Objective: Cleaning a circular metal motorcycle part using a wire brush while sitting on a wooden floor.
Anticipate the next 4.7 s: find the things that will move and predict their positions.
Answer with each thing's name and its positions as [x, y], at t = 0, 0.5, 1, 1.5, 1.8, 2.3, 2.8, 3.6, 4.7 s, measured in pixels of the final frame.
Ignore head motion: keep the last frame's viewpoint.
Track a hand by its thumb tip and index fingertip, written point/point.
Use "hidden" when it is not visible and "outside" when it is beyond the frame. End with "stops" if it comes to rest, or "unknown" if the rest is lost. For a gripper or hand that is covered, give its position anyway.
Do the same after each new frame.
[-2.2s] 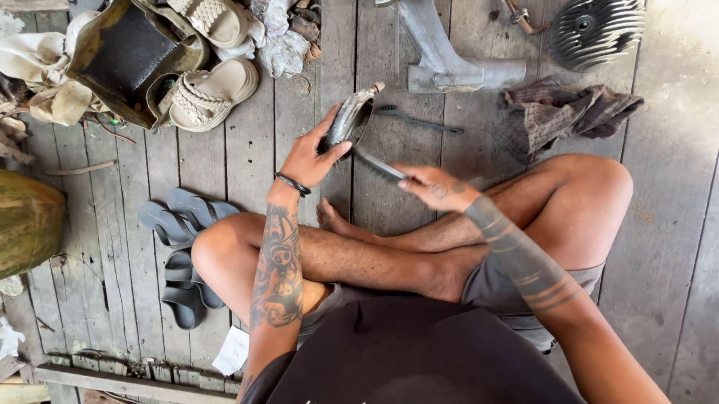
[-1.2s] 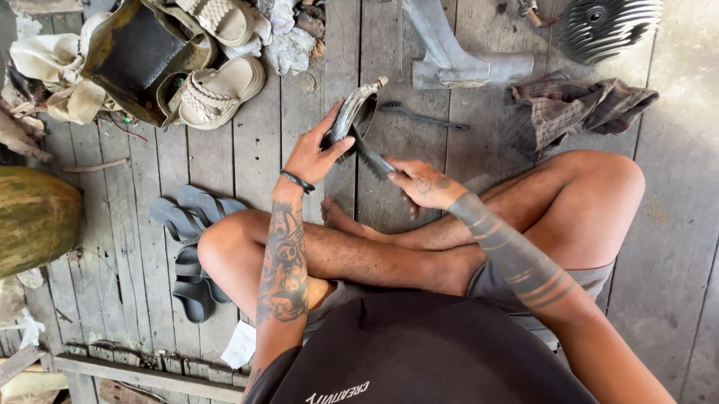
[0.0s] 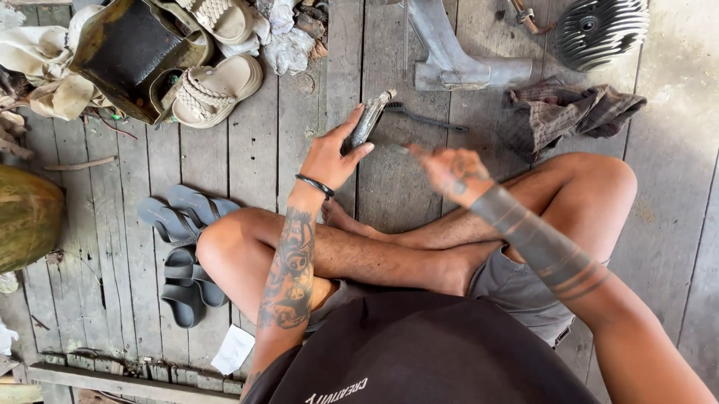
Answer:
round metal motorcycle cover: [367, 122] [363, 125] [364, 119] [352, 137] [358, 138] [344, 145] [357, 123] [350, 140] [350, 139]
wire brush with red handle: [402, 149] [392, 177] [403, 142] [394, 141] [395, 151] [377, 180] [389, 167] stops
left hand: [375, 141]/[363, 105] [369, 141]/[356, 104] [370, 132]/[352, 98] [358, 140]/[341, 109] [363, 142]/[350, 112] [347, 143]/[335, 122] [359, 135]/[345, 112] [355, 145]/[339, 116] [356, 144]/[338, 116]
right hand: [439, 167]/[439, 170] [407, 192]/[405, 175] [411, 168]/[404, 146] [418, 169]/[407, 153] [418, 174]/[412, 157] [399, 197]/[392, 181] [406, 186]/[396, 164] [407, 183]/[399, 175] [403, 186]/[398, 168]

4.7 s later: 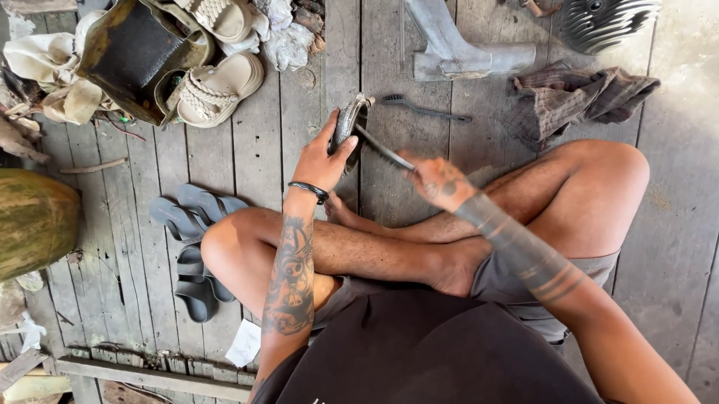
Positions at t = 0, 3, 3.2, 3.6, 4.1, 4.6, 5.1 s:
round metal motorcycle cover: [349, 131] [353, 124] [355, 125] [357, 126] [356, 127] [353, 119] [348, 114]
wire brush with red handle: [389, 154] [377, 179] [380, 173] [378, 183] [378, 161] stops
right hand: [405, 177]/[400, 159] [421, 200]/[422, 190] [392, 196]/[393, 175] [387, 203]/[390, 183] [388, 187]/[392, 169] [384, 185]/[385, 167] [399, 164]/[392, 168]

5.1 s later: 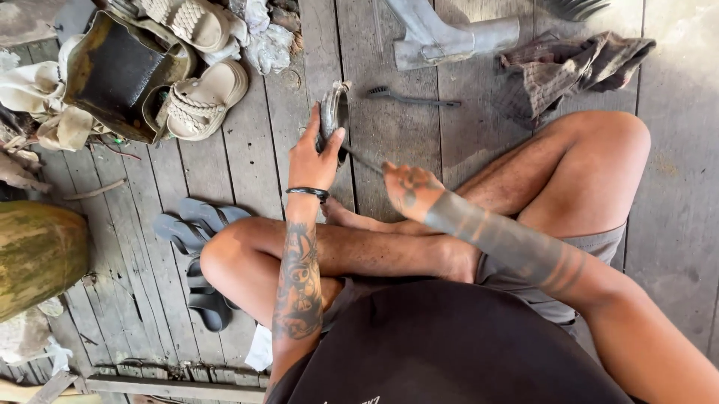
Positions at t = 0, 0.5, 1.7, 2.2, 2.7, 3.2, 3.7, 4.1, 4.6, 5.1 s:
round metal motorcycle cover: [334, 118] [334, 121] [337, 113] [336, 111] [328, 118] [316, 120] [325, 113] [326, 116] [334, 149] [347, 151]
wire brush with red handle: [371, 165] [371, 140] [369, 155] [376, 127] [373, 145] [378, 143] [378, 145] [376, 154] [403, 132] [412, 130]
left hand: [344, 131]/[318, 110] [344, 133]/[319, 108] [338, 130]/[326, 100] [336, 127]/[324, 99] [311, 121]/[299, 106] [312, 138]/[283, 115] [329, 143]/[291, 113] [311, 124]/[297, 126] [297, 132]/[287, 148] [328, 144]/[306, 155]
right hand: [393, 162]/[387, 167] [421, 140]/[416, 151] [389, 162]/[373, 154] [401, 148]/[386, 135] [397, 156]/[387, 149] [402, 156]/[389, 145] [401, 158]/[390, 149] [401, 165]/[389, 156] [415, 158]/[413, 138] [428, 160]/[423, 140]

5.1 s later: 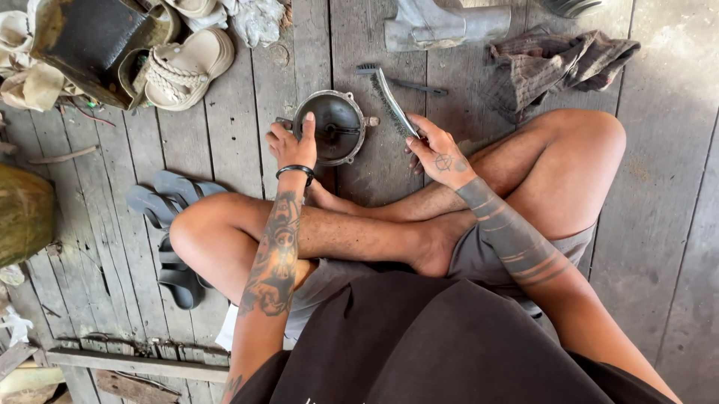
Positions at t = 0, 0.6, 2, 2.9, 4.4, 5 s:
round metal motorcycle cover: [330, 128] [336, 130] [333, 97] stops
wire brush with red handle: [397, 110] [394, 113] [350, 82] [374, 111] [367, 97] [352, 69]
left hand: [311, 118]/[287, 128] [327, 104]/[313, 103] [372, 152]/[328, 88] [375, 147]/[325, 88] [373, 146]/[333, 80] [375, 141]/[329, 81]
right hand: [410, 142]/[407, 121] [412, 144]/[404, 123] [376, 119]/[367, 85] [391, 141]/[383, 108] [396, 128]/[375, 88] [388, 119]/[366, 81]

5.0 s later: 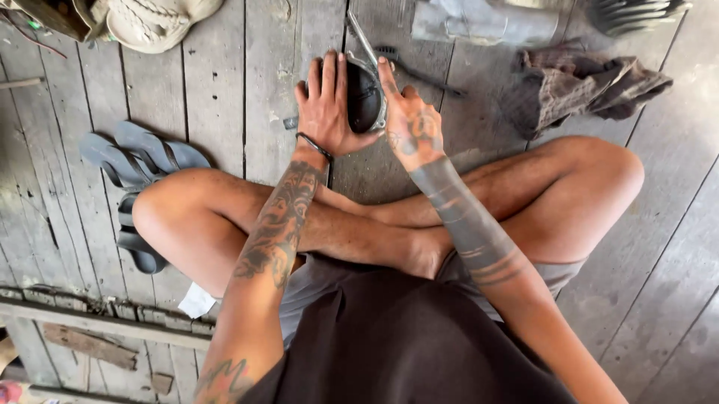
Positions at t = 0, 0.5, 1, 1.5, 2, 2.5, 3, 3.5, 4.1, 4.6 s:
wire brush with red handle: [370, 48] [436, 103] [382, 81] [375, 70] [388, 79] [391, 83] [388, 81] [376, 65] [388, 98] [438, 89]
left hand: [381, 132]/[339, 56] [382, 124]/[331, 50] [376, 126]/[328, 51] [375, 128]/[330, 50] [376, 126]/[332, 50] [377, 126]/[333, 50] [375, 128]/[334, 51] [376, 125]/[328, 49] [371, 122]/[326, 45] [348, 96]/[288, 48]
right hand: [401, 113]/[384, 65] [452, 145]/[451, 104] [424, 142]/[408, 99] [408, 117]/[392, 81] [422, 130]/[409, 92] [427, 129]/[413, 98] [416, 127]/[406, 93] [408, 113]/[393, 72] [412, 136]/[401, 92] [444, 135]/[449, 97]

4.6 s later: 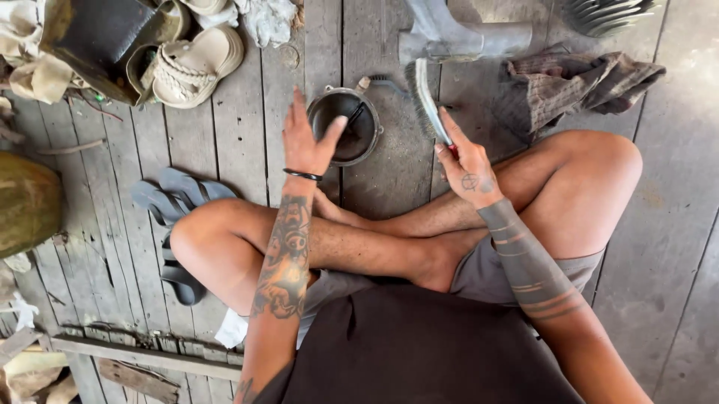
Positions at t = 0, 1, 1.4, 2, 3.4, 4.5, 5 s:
wire brush with red handle: [430, 107] [384, 111] [380, 90] [381, 105] [487, 119] [380, 99] [390, 122]
small black brush: [395, 88] [395, 88] [395, 88] [395, 88] [458, 82] [467, 102] [467, 102]
left hand: [350, 122]/[296, 87] [371, 167]/[332, 95] [367, 166]/[331, 93] [369, 161]/[328, 92] [365, 157]/[327, 88] [367, 167]/[331, 88] [365, 168]/[336, 85]
right hand: [442, 148]/[442, 112] [399, 157]/[397, 121] [395, 141]/[391, 104] [395, 151]/[392, 114] [489, 154]/[499, 115] [402, 145]/[392, 110] [408, 154]/[398, 119]

